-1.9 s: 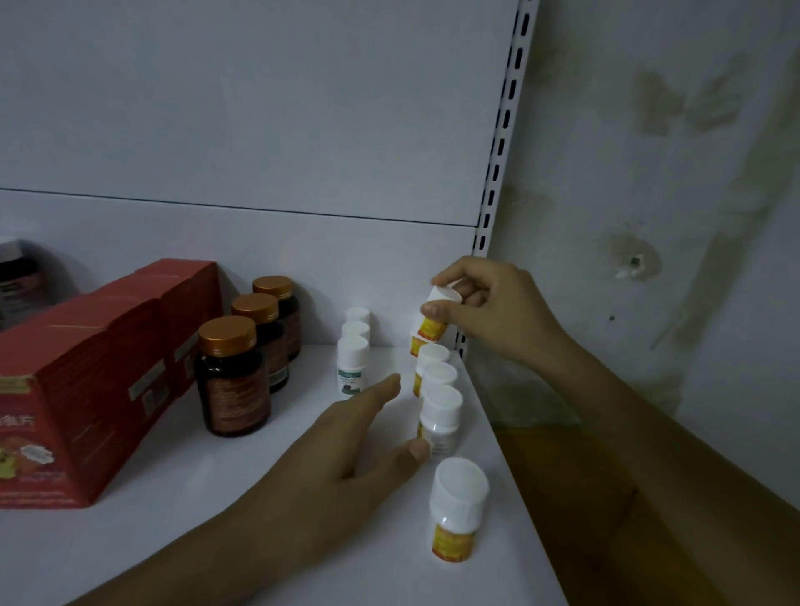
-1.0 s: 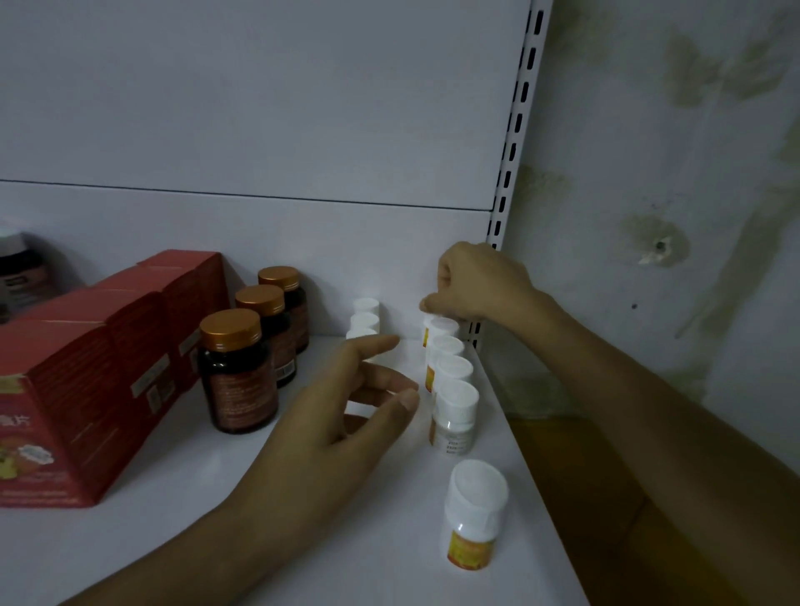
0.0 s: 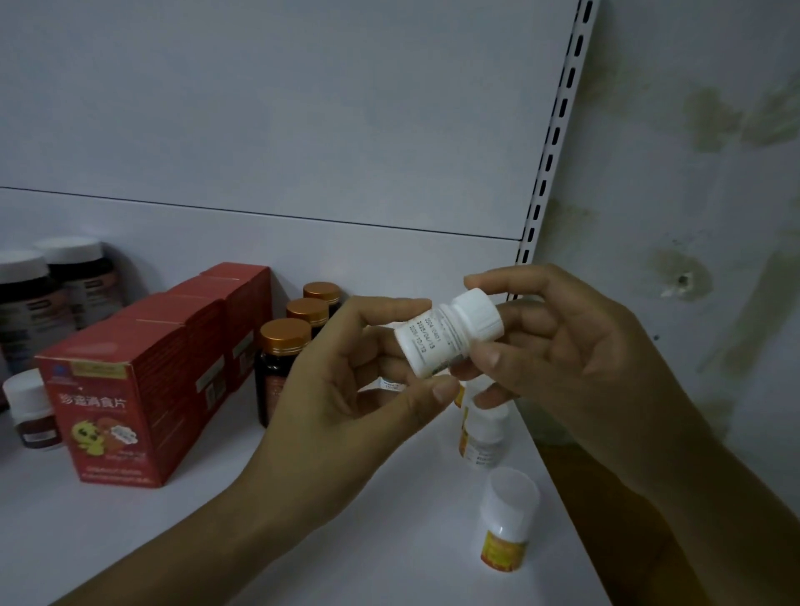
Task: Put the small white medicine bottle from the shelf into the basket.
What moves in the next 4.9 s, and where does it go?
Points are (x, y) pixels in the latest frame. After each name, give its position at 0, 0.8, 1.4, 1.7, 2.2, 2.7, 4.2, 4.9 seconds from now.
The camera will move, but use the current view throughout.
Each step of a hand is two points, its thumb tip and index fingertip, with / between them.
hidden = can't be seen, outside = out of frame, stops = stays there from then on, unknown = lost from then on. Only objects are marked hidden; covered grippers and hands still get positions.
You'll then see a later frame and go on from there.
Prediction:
small white bottle with yellow label: (448, 332) (451, 348) (484, 278) (471, 319) (459, 341) (472, 338) hidden hidden
small white bottle with green label: (400, 372) (400, 372) (400, 372) (400, 372) (400, 372) (400, 372) hidden (420, 324)
left hand: (449, 392)/(441, 322) (452, 392)/(439, 334) (458, 413)/(432, 327) (462, 445)/(462, 379) (468, 441)/(464, 383) (517, 574)/(478, 435) (396, 379)/(411, 389) (430, 396)/(409, 332)
right hand: (475, 352)/(468, 285) (466, 382)/(463, 308) (496, 281)/(502, 242) (461, 311)/(475, 295) (445, 326)/(471, 313) (505, 326)/(522, 335) (378, 350)/(382, 338) (452, 310)/(415, 279)

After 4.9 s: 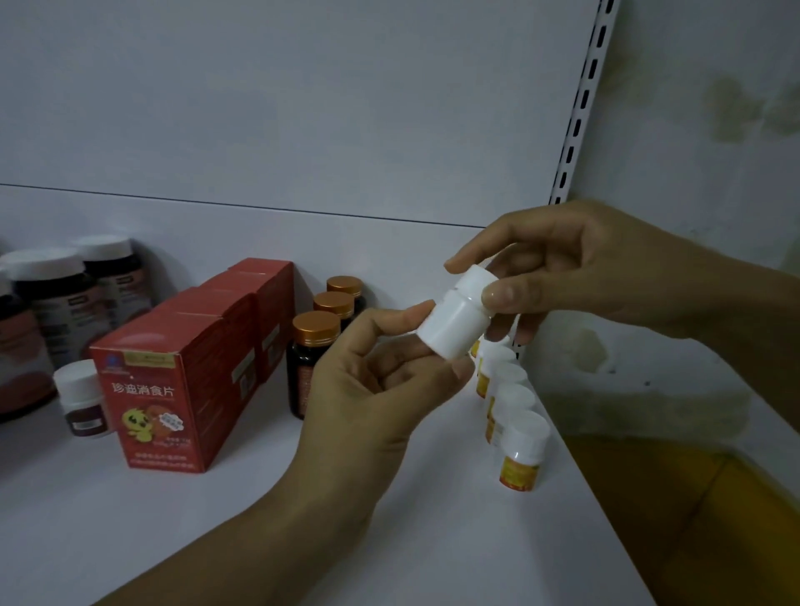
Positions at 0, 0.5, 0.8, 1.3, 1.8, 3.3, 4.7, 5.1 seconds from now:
small white bottle with green label: (459, 312) (492, 329) (495, 327) (435, 357) (417, 378) hidden hidden (422, 372)
small white bottle with green label: (421, 332) (421, 332) (421, 332) (421, 332) hidden (468, 313) (508, 346) (496, 301)
left hand: (471, 382)/(445, 321) (466, 332)/(474, 320) (482, 387)/(476, 337) (435, 369)/(397, 314) (455, 403)/(392, 331) (477, 371)/(450, 328) (508, 390)/(486, 328) (470, 383)/(427, 308)
right hand: (490, 299)/(449, 271) (531, 335)/(476, 292) (549, 334)/(495, 293) (437, 361)/(431, 332) (411, 367)/(404, 340) (490, 296)/(487, 273) (519, 371)/(538, 323) (500, 288)/(520, 253)

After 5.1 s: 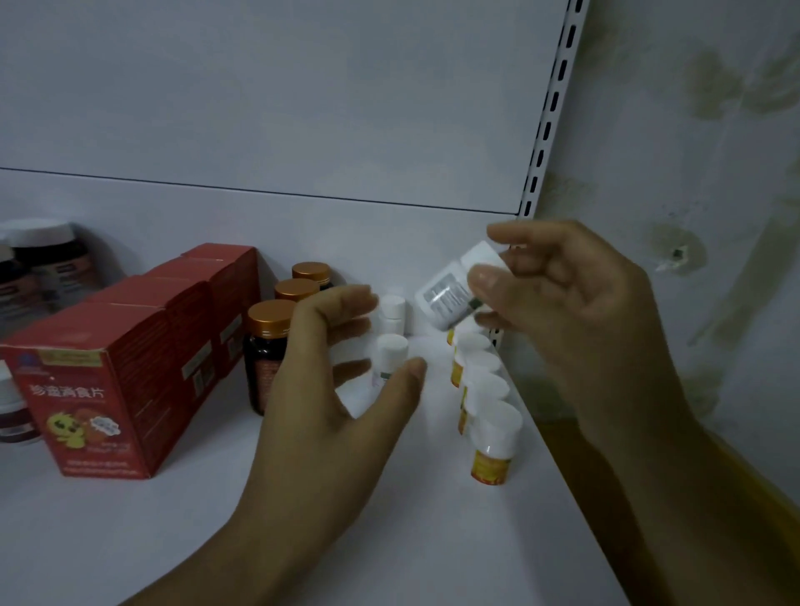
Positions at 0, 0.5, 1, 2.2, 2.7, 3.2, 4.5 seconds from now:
small white bottle with green label: (460, 286) (394, 312) (391, 331) stops
small white bottle with green label: (391, 314) (391, 314) (391, 314) (433, 299) (430, 315) (438, 317) (461, 335)
left hand: (433, 376)/(387, 294) (424, 399)/(376, 315) (419, 392)/(373, 313) (450, 351)/(425, 279) (453, 380)/(411, 338) (436, 352)/(420, 309) (503, 406)/(436, 350)
right hand: (467, 271)/(488, 233) (384, 305)/(385, 280) (375, 288)/(394, 274) unknown

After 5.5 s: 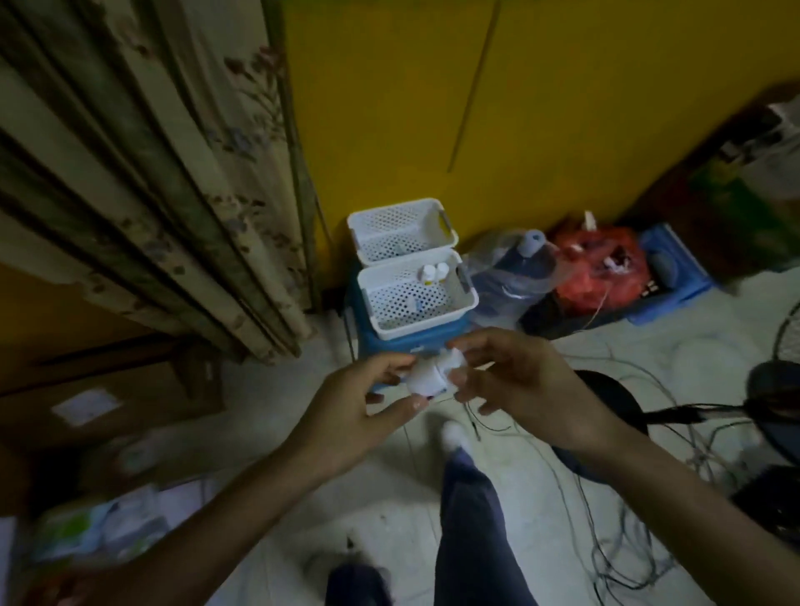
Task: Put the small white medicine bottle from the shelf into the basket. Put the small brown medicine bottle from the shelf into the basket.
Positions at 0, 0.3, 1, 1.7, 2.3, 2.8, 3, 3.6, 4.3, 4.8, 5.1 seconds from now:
small white bottle with green label: (434, 372) (460, 278) (419, 274) hidden hidden hidden hidden hidden hidden hidden hidden
left hand: (427, 403)/(425, 362) (419, 346)/(402, 316) (413, 361)/(397, 328) (385, 357)/(352, 305) unknown
right hand: (451, 373)/(447, 355) (457, 278)/(460, 267) (428, 278)/(425, 269) (403, 309)/(394, 272) unknown

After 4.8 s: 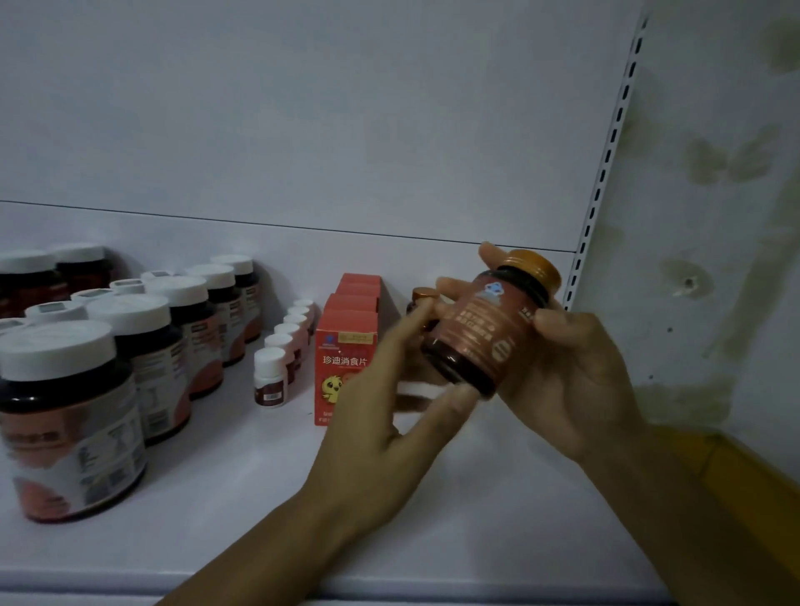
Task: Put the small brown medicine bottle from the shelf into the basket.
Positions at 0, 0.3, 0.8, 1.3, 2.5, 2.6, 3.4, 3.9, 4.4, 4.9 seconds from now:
small brown bottle with gold cap: (491, 324) (501, 328) (505, 313) (438, 346) (443, 356) stops
small brown bottle with gold cap: (435, 325) (435, 325) (435, 325) (435, 325) (458, 231) (462, 250) (458, 334) (463, 332) (461, 338) (473, 331)
left hand: (491, 393)/(451, 289) (495, 395)/(467, 308) (484, 401)/(464, 325) (496, 434)/(486, 408) (459, 389)/(466, 385) (435, 370)/(426, 334) (475, 390)/(417, 300) (467, 387)/(423, 298) (459, 381)/(404, 282) (440, 383)/(428, 302)
right hand: (536, 319)/(466, 253) (538, 334)/(470, 262) (504, 287)/(490, 264) (409, 351)/(431, 317) (494, 190)/(504, 178) (509, 224)/(513, 212) (465, 349)/(428, 294) (454, 357)/(424, 300) (471, 350)/(431, 302) (478, 295)/(465, 291)

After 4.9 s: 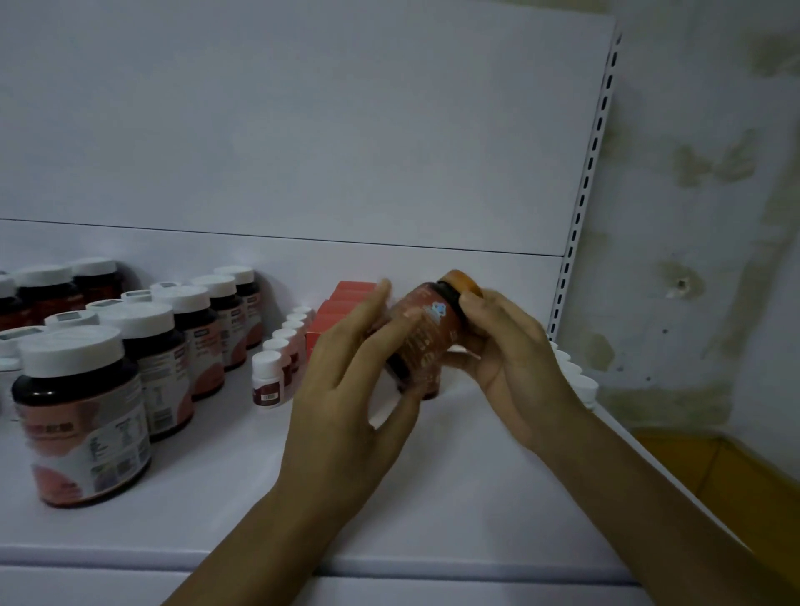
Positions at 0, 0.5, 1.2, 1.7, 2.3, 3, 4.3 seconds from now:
small brown bottle with gold cap: (429, 325) (439, 276) (415, 322) (417, 325) (423, 315) hidden hidden
small brown bottle with gold cap: (416, 302) (416, 302) (416, 302) (417, 301) (419, 300) (442, 238) hidden
left hand: (418, 378)/(403, 303) (422, 389)/(400, 306) (421, 387)/(391, 302) (423, 386)/(395, 303) (420, 386)/(388, 306) (425, 362)/(399, 286) (456, 386)/(420, 312)
right hand: (452, 297)/(442, 293) (435, 255)/(453, 244) (411, 310)/(424, 315) (397, 304)/(422, 310) (403, 282)/(438, 289) (454, 217)/(471, 225) (441, 346)/(461, 268)

